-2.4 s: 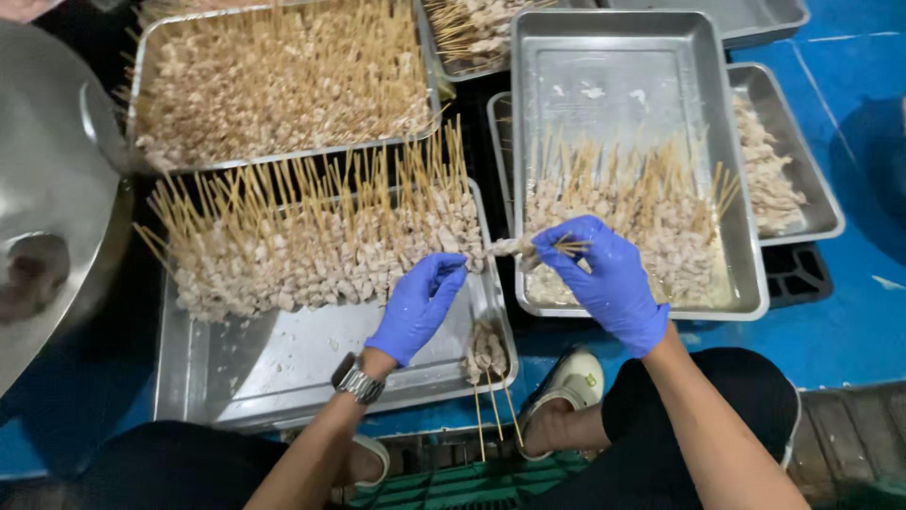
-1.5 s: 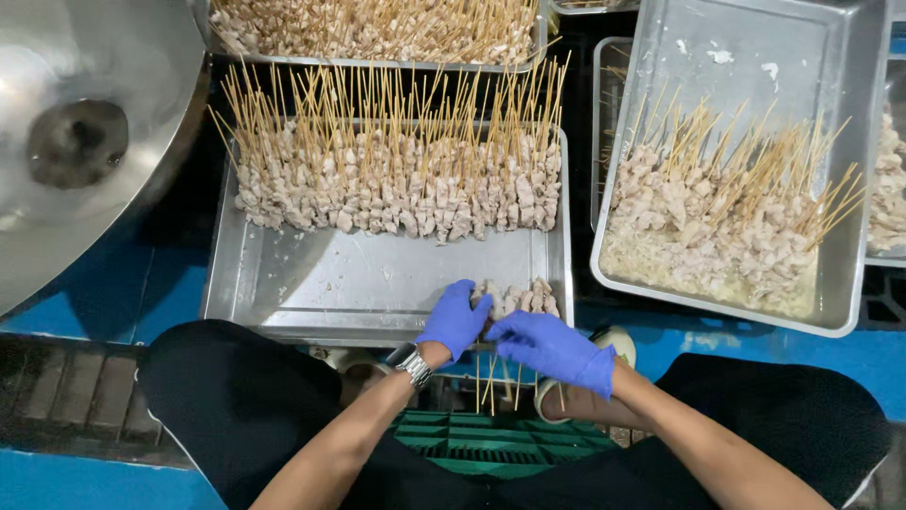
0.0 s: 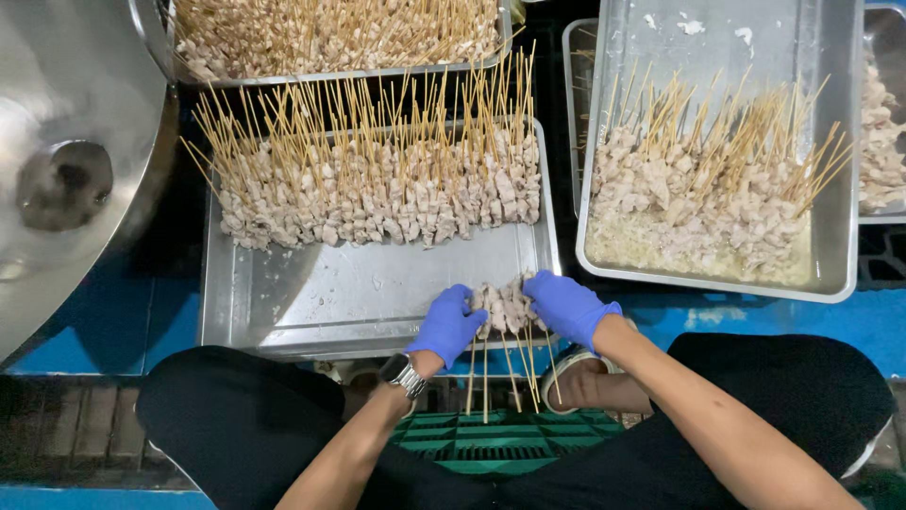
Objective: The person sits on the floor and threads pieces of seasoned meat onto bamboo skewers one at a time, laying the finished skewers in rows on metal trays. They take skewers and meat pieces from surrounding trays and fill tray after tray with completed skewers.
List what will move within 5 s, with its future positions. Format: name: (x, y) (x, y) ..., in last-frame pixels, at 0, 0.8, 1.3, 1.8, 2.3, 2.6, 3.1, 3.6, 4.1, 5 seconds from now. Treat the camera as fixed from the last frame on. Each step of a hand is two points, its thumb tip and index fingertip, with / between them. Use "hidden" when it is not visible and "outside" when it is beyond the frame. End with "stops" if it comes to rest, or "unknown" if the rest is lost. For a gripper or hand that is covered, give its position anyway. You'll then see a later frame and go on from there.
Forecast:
bunch of meat skewers: hidden hidden hidden (735, 229) (728, 231) (734, 226) (737, 229) (681, 199) (457, 263) (460, 262)
left hand: (483, 314)/(468, 298) (473, 308)/(466, 292) (468, 313)/(455, 307) (461, 309)/(449, 298) (459, 303)/(448, 291) (466, 302)/(455, 290) (468, 302)/(457, 291) (464, 286)/(453, 270) (461, 279)/(455, 255) (455, 265)/(448, 255)
right hand: (533, 306)/(526, 293) (504, 303)/(496, 282) (504, 287)/(499, 268) (766, 166)/(831, 146) (755, 174)/(763, 181) (763, 175)/(764, 180) (778, 187)/(768, 192) (729, 178)/(723, 177) (453, 278)/(454, 258) (466, 264)/(466, 257)

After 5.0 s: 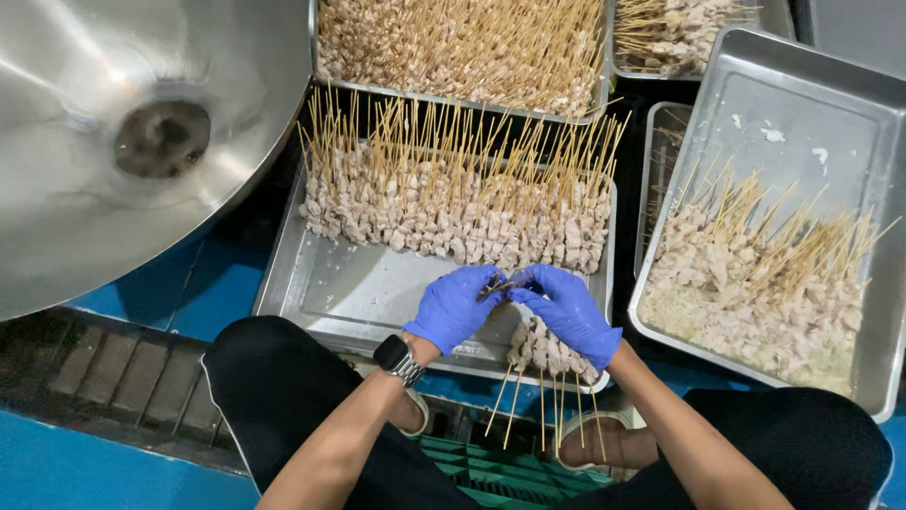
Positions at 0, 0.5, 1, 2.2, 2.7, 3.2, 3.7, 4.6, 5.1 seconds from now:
bunch of meat skewers: (503, 293) (492, 300) (487, 294) (488, 298) (493, 289) (491, 296) (482, 291) (479, 285) (473, 296)
left hand: (499, 294)/(493, 282) (476, 287)/(483, 274) (492, 304)/(485, 277) (470, 285)/(476, 278) (469, 279)/(473, 268) (486, 282)/(481, 275) (490, 289)/(487, 272) (449, 256)/(452, 250) (472, 286)/(471, 271)
right hand: (515, 294)/(514, 288) (530, 283)/(526, 275) (507, 286)/(509, 277) (529, 265)/(527, 263) (531, 268)/(526, 266) (512, 282)/(510, 278) (492, 294)/(490, 277) (522, 267)/(520, 264) (485, 285)/(483, 269)

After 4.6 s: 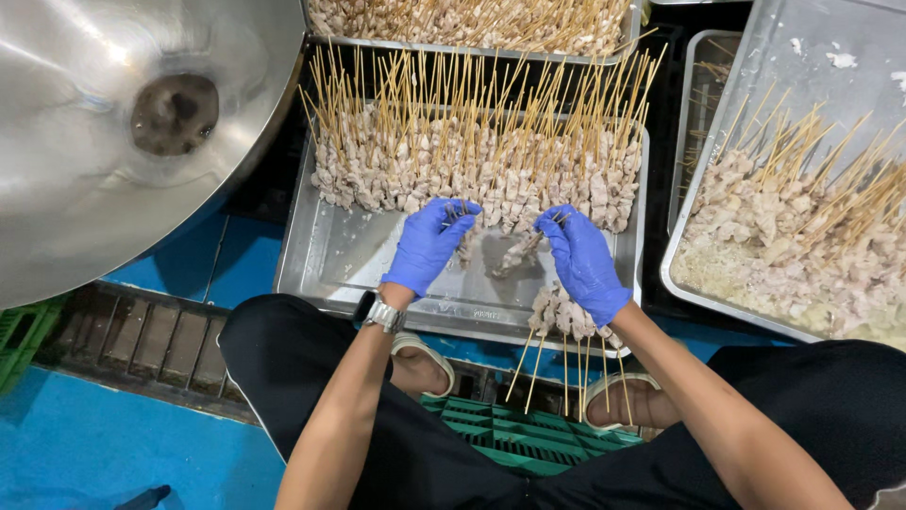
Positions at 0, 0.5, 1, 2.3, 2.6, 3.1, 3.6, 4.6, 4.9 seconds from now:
bunch of meat skewers: (501, 246) (495, 258) (496, 250) (501, 245) (506, 245) (504, 260) (490, 300) (503, 310) (523, 316)
left hand: (468, 218)/(471, 211) (493, 247)/(492, 232) (476, 226)/(471, 221) (481, 223)/(481, 210) (456, 215)/(454, 205) (484, 281)/(487, 272) (456, 353)/(474, 325) (483, 285)/(473, 262) (496, 293)/(499, 272)
right hand: (545, 226)/(543, 223) (506, 246)/(503, 230) (526, 233)/(524, 228) (526, 229)/(530, 227) (540, 224)/(541, 222) (522, 266)/(521, 253) (489, 355)/(481, 339) (508, 304)/(499, 275) (512, 288)/(507, 261)

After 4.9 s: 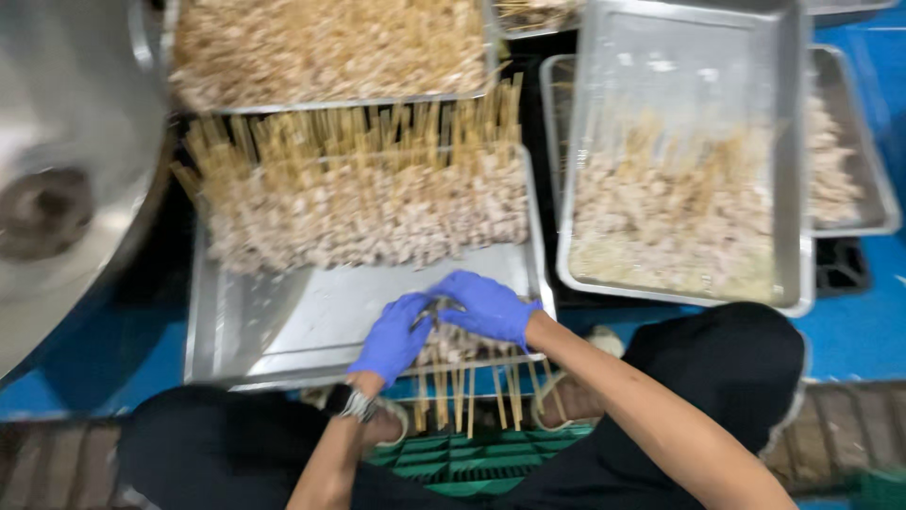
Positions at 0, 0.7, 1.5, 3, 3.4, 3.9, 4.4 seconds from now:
bunch of meat skewers: hidden (677, 237) (666, 232) (454, 266) (453, 262) (450, 259) (450, 255)
left hand: (428, 323)/(427, 302) (410, 319)/(394, 302) (414, 310)/(400, 289) (467, 264)/(454, 249) (460, 262)/(452, 247) (443, 275)/(446, 249) (458, 262)/(457, 254)
right hand: (439, 315)/(430, 289) (676, 177)/(714, 163) (706, 196)/(704, 198) (462, 262)/(460, 251) (480, 237)/(480, 232) (458, 249)/(451, 239) (460, 226)/(453, 210)

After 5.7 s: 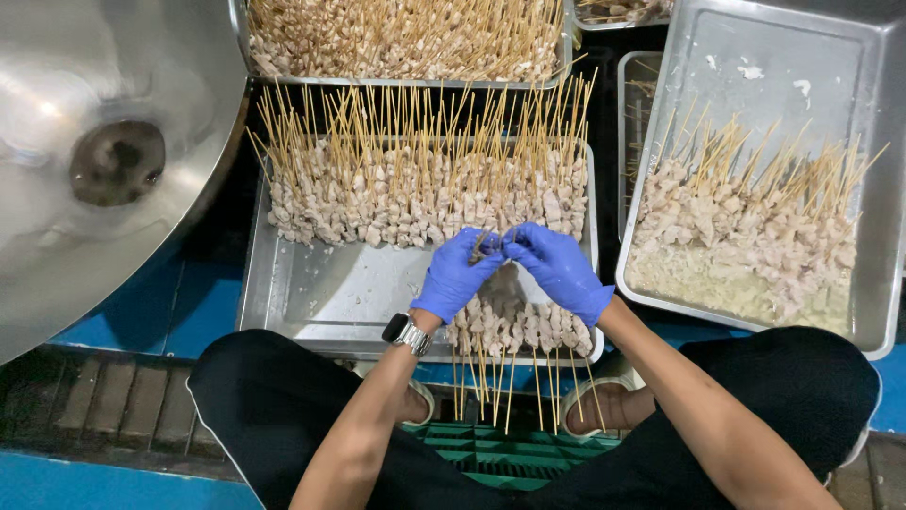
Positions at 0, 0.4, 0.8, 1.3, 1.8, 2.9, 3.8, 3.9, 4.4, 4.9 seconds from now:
bunch of meat skewers: (498, 265) (506, 258) (509, 255) (511, 250) (494, 262) (499, 249) (494, 263) (492, 257) stops
left hand: (501, 253)/(494, 238) (490, 244)/(489, 238) (484, 241)/(484, 237) (482, 238)/(481, 233) (496, 261)/(487, 236) (464, 236)/(458, 230) (486, 243)/(478, 232) (474, 235)/(468, 225) (429, 213)/(427, 208) (466, 234)/(463, 225)
right hand: (509, 250)/(508, 245) (542, 221)/(538, 218) (571, 202)/(566, 201) (561, 208)/(553, 199) (506, 245)/(506, 240) (530, 224)/(536, 221) (505, 249)/(506, 238) (512, 244)/(512, 235) (547, 219)/(546, 214) (521, 238)/(518, 232)

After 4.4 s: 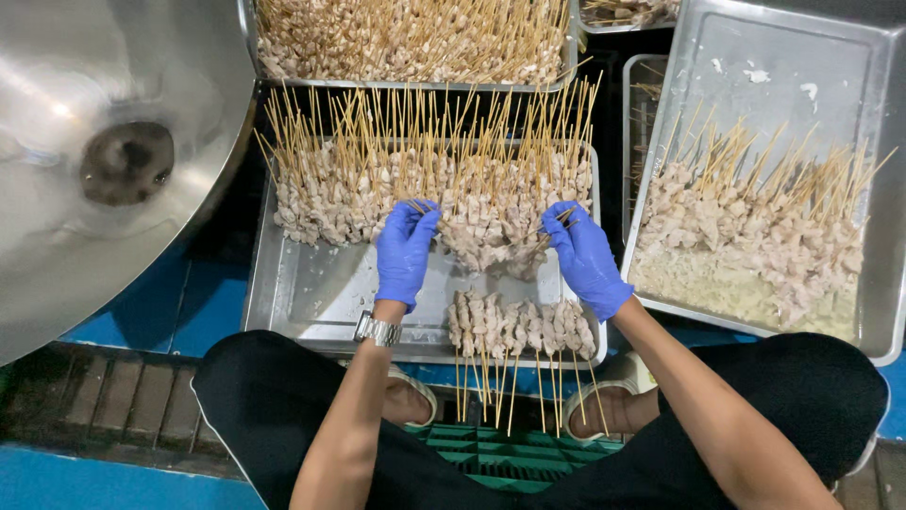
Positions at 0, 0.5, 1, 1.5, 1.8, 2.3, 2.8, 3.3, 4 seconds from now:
bunch of meat skewers: (493, 249) (496, 254) (500, 262) (499, 261) (507, 271) (508, 255) (514, 265) (509, 264) (427, 316)
left hand: (433, 214)/(432, 209) (470, 236)/(467, 226) (490, 239)/(484, 232) (482, 239)/(478, 228) (504, 252)/(500, 242) (465, 229)/(459, 223) (502, 252)/(498, 242) (483, 239)/(478, 230) (413, 274)/(407, 278)
right hand: (551, 221)/(551, 216) (525, 240)/(522, 234) (516, 245)/(516, 234) (517, 240)/(521, 236) (511, 250)/(511, 240) (533, 237)/(534, 233) (517, 250)/(521, 237) (518, 255)/(519, 243) (430, 371)/(413, 354)

